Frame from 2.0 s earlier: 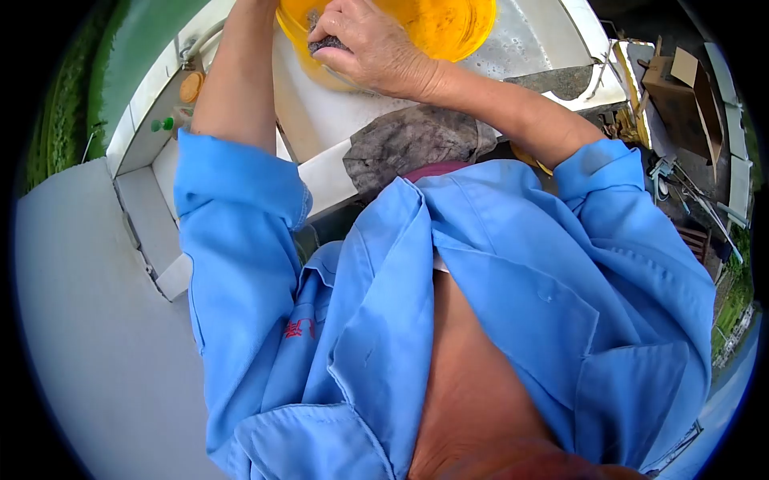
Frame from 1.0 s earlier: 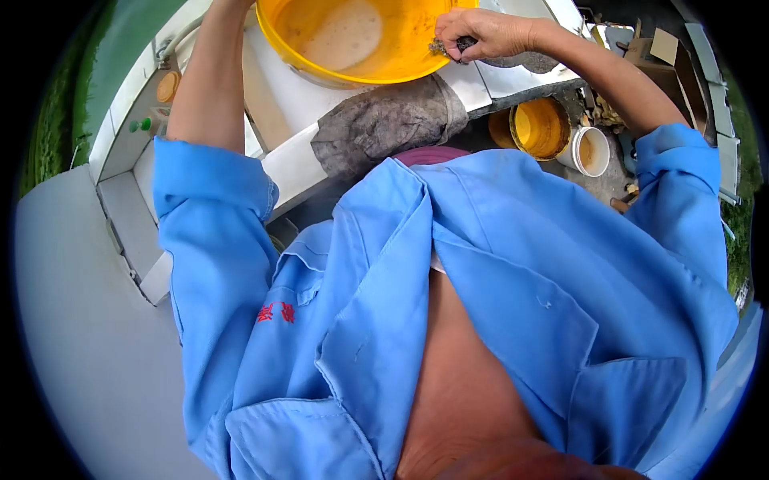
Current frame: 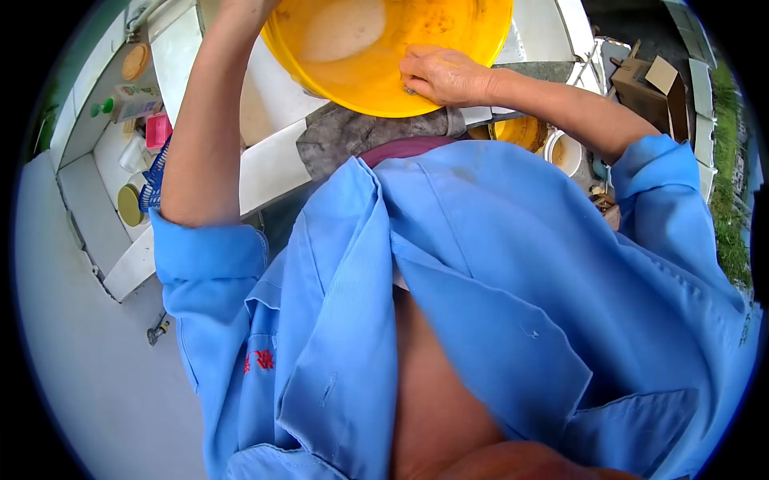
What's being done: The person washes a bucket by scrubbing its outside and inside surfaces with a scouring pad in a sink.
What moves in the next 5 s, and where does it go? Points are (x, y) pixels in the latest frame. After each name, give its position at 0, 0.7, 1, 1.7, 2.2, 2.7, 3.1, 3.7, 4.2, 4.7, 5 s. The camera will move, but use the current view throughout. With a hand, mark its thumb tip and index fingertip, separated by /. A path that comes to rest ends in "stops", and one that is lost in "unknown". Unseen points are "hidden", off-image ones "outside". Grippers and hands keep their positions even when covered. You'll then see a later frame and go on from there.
yellow plastic bucket: (382, 42) (382, 35) (365, 18) (398, 9) (418, 2) (399, 20) (406, 46) (407, 34) (401, 34) (397, 42) (398, 42)
steel wool scouring pad: (410, 88) hidden hidden hidden hidden hidden (312, 29) (326, 66) (385, 85) (441, 58) (424, 66)
right hand: (410, 83)/(413, 73) (417, 1)/outside (315, 48)/(318, 46) (345, 64)/(340, 61) (315, 56)/(306, 55) (331, 57)/(322, 47) (303, 18)/(284, 9) (345, 73)/(321, 66) (401, 86)/(388, 85) (437, 67)/(427, 61) (429, 66)/(423, 62)

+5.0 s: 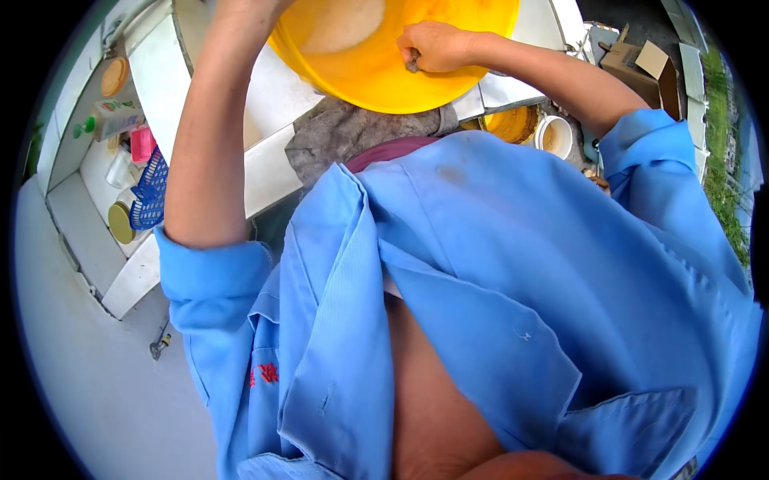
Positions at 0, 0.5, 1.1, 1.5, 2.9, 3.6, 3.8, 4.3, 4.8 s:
yellow plastic bucket: (387, 42) (387, 41) (385, 44) (392, 45) hidden (414, 26) (409, 22) (383, 38) (392, 19)
steel wool scouring pad: (412, 62) (395, 71) (416, 77) (424, 58) hidden (341, 75) (323, 86) (503, 36) (437, 96)
right hand: (418, 62)/(411, 58) (404, 69)/(394, 65) (426, 69)/(422, 68) (424, 56)/(425, 53) unknown

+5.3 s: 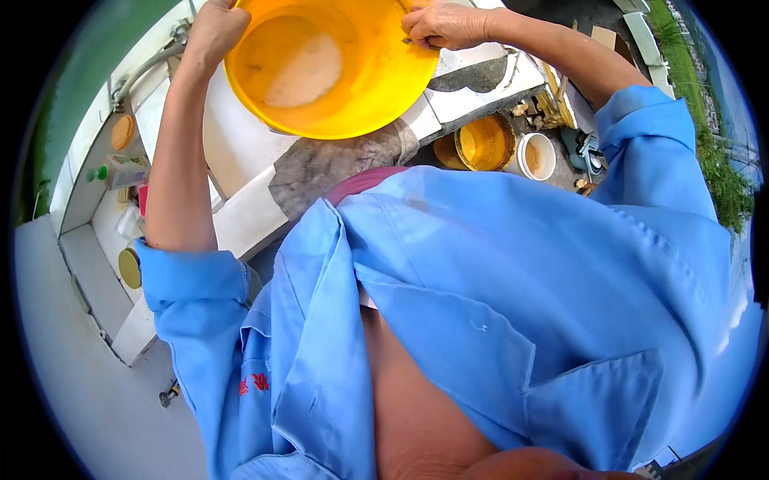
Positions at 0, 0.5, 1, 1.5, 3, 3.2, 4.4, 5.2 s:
yellow plastic bucket: (330, 62) (329, 60) (325, 67) (319, 64) (322, 77) (318, 59) (311, 52) (316, 43)
steel wool scouring pad: (418, 41) (422, 65) (392, 67) (317, 119) (342, 44) (296, 90) (282, 110) (293, 117)
left hand: (230, 4)/outside (232, 15)/outside (203, 24)/(210, 10) (251, 16)/outside (232, 13)/outside (252, 8)/outside (241, 22)/outside (247, 20)/outside
right hand: (426, 44)/(426, 46) (422, 69)/(420, 64) (402, 86)/(397, 78) (316, 121)/(307, 114) (345, 39)/(341, 35) (295, 112)/(286, 111) (278, 101)/(274, 100) (317, 88)/(312, 84)

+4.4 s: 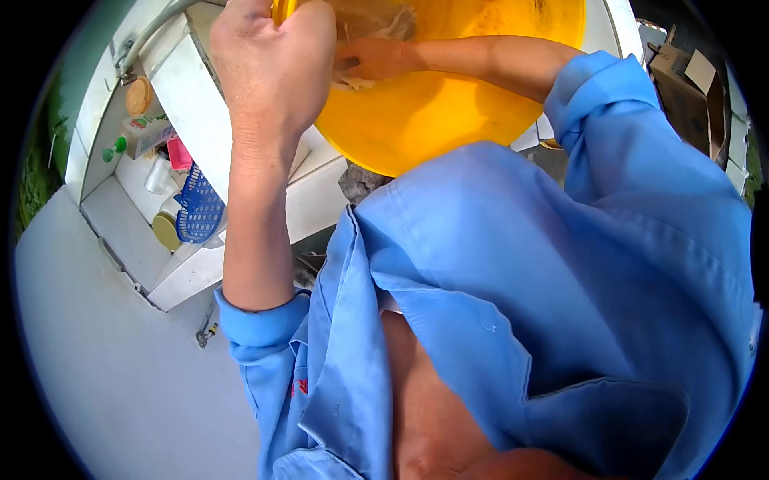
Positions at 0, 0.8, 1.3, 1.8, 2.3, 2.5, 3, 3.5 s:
yellow plastic bucket: (439, 84) (447, 65) (442, 87) (424, 111) (421, 100) (414, 92) (412, 96) (419, 98)
steel wool scouring pad: (348, 66) (369, 92) (387, 117) (386, 92) (418, 148) (401, 157) (387, 161) (347, 141)
left hand: (309, 2)/outside outside (297, 8)/outside (274, 23)/outside outside outside/(252, 1) (269, 3)/(260, 12) outside
right hand: (344, 56)/(337, 51) (393, 39)/(386, 32) (394, 96)/(373, 78) (372, 96)/(367, 78) (413, 159)/(402, 137) (394, 164)/(385, 144) (390, 170)/(375, 157) (361, 151)/(350, 135)

